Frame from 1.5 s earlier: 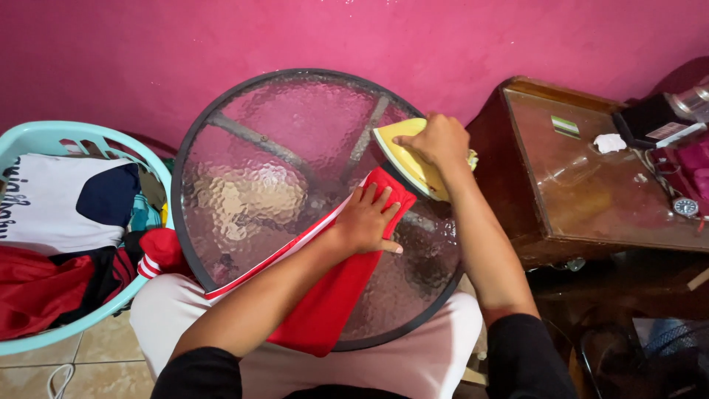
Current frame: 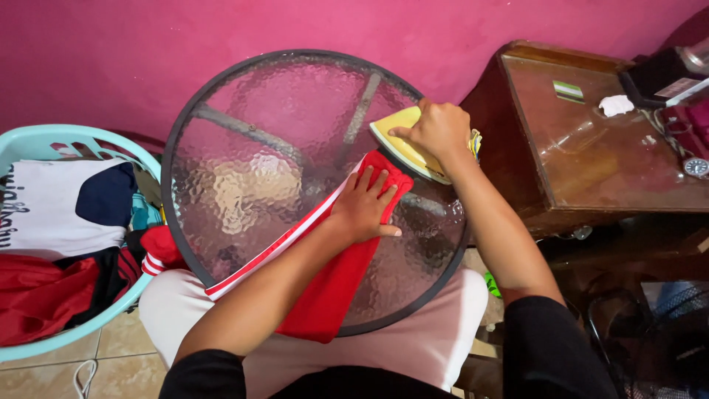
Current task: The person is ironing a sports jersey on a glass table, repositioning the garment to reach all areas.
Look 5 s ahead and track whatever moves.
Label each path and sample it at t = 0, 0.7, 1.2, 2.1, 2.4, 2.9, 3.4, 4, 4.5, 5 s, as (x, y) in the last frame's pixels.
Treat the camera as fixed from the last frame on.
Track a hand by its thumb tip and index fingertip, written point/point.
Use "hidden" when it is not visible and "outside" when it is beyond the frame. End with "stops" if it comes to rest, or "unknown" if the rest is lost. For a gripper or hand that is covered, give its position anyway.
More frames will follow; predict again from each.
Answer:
yellow clothes iron: (417, 142) (433, 133) (451, 164) (383, 183) (388, 151) (372, 170) (390, 168) (339, 191) (334, 174) (342, 168)
red and navy sports jersey: (327, 257) (323, 255) (313, 235) (311, 241) stops
left hand: (399, 234)/(394, 187) (398, 224)/(390, 177) (396, 138)/(381, 129) (355, 219)/(320, 159) (352, 218)/(332, 164) (349, 222)/(335, 166) (354, 214)/(335, 167) (311, 157)/(299, 140) unknown
right hand: (390, 133)/(425, 120) (418, 109)/(459, 101) (439, 135)/(464, 115) (361, 153)/(377, 135) (367, 117)/(386, 98) (353, 137)/(372, 119) (397, 150)/(398, 110) (344, 172)/(357, 130) (333, 155)/(350, 120) (345, 148)/(357, 118)

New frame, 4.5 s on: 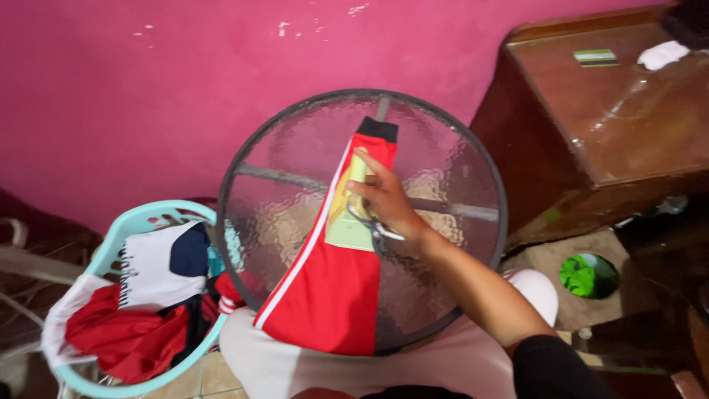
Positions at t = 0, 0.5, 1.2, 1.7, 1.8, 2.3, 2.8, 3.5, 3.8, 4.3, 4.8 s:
yellow clothes iron: (353, 202) (360, 195) (376, 190) (385, 185) (384, 195) (388, 193) (383, 173) (380, 182) (391, 163) (490, 103) (482, 118)
red and navy sports jersey: (336, 264) (336, 264) (336, 264) (336, 264) (336, 264) (336, 264) (312, 253) (311, 253) (313, 247) (335, 241) (338, 221)
right hand: (347, 186)/(358, 151) (359, 177)/(365, 147) (383, 188)/(378, 153) (394, 182)/(389, 150) (392, 192)/(386, 160) (396, 184)/(388, 152) (390, 170)/(386, 138) (384, 170)/(380, 142) (402, 156)/(398, 126) (495, 115)/(533, 86) (488, 118)/(507, 93)

